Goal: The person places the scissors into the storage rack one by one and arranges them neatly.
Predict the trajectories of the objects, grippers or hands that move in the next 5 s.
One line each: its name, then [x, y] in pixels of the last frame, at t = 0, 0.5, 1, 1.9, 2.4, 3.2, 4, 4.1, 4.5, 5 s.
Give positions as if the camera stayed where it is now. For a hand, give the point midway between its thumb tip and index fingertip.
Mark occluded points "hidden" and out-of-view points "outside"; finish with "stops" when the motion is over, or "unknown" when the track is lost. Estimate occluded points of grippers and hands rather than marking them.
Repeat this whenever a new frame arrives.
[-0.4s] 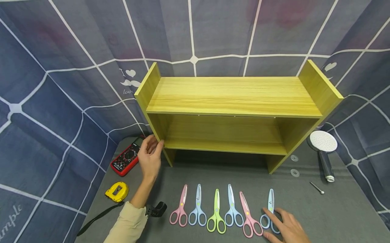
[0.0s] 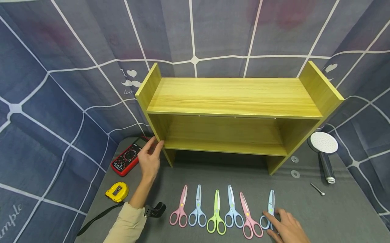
light blue scissors: [271, 212] [271, 211] [244, 191] [189, 108] [169, 90] [159, 96] stops
right hand: [266, 227] [266, 225] [240, 206] [181, 122] [159, 98] [157, 98] [160, 99] [161, 99] [175, 142] [218, 192]

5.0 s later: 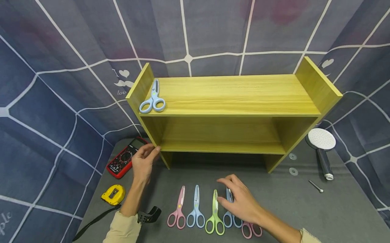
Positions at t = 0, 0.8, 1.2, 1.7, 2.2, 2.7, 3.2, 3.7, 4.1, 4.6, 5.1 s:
pink scissors: [247, 217] [246, 216] [247, 217] [249, 219] [244, 211] [216, 168] [194, 107] [186, 92] [181, 94] stops
right hand: [215, 193] [245, 233] [246, 235] [248, 236] [241, 227] [212, 185] [188, 120] [178, 101] [177, 98] [175, 100] [174, 102]

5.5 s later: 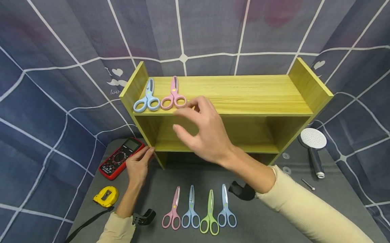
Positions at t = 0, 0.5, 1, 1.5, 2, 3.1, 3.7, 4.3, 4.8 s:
light blue scissors: [225, 208] [225, 208] [225, 208] [226, 209] [225, 210] [228, 190] [222, 134] [198, 94] [197, 93]
right hand: [173, 122] [196, 194] [218, 224] [222, 227] [222, 228] [222, 206] [216, 153] [191, 107] [190, 102]

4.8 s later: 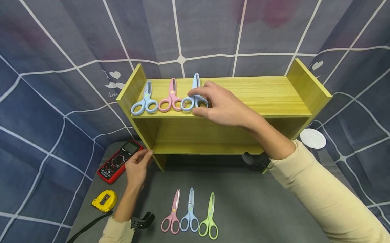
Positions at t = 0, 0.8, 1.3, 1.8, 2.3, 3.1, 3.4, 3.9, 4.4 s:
right hand: [188, 104] [197, 98] [197, 99] [198, 99] [198, 97] [199, 170] [197, 208] [204, 234] [205, 233]

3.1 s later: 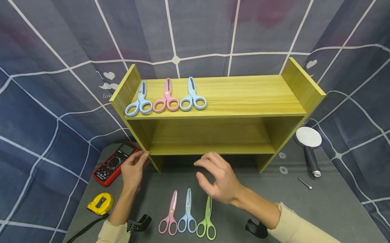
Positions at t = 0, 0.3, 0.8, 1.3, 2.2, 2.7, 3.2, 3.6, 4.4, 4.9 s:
green scissors: [207, 219] [207, 219] [207, 218] [206, 215] [210, 207] [211, 189] [223, 150] [225, 150] [224, 96] [220, 95]
right hand: [195, 171] [194, 208] [201, 234] [202, 232] [205, 223] [206, 204] [217, 166] [223, 166] [219, 103] [220, 100]

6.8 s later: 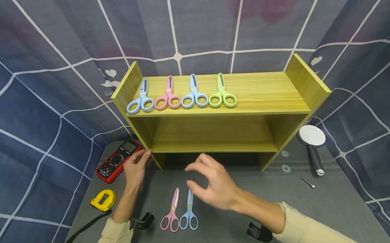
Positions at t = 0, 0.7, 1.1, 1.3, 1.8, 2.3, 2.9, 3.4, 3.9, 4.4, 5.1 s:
light blue scissors: [190, 210] [190, 210] [190, 210] [189, 210] [191, 212] [193, 214] [195, 213] [209, 190] [251, 134] [262, 95] [254, 87]
right hand: [185, 180] [184, 232] [184, 227] [183, 228] [185, 229] [187, 231] [189, 230] [204, 207] [244, 149] [256, 105] [250, 93]

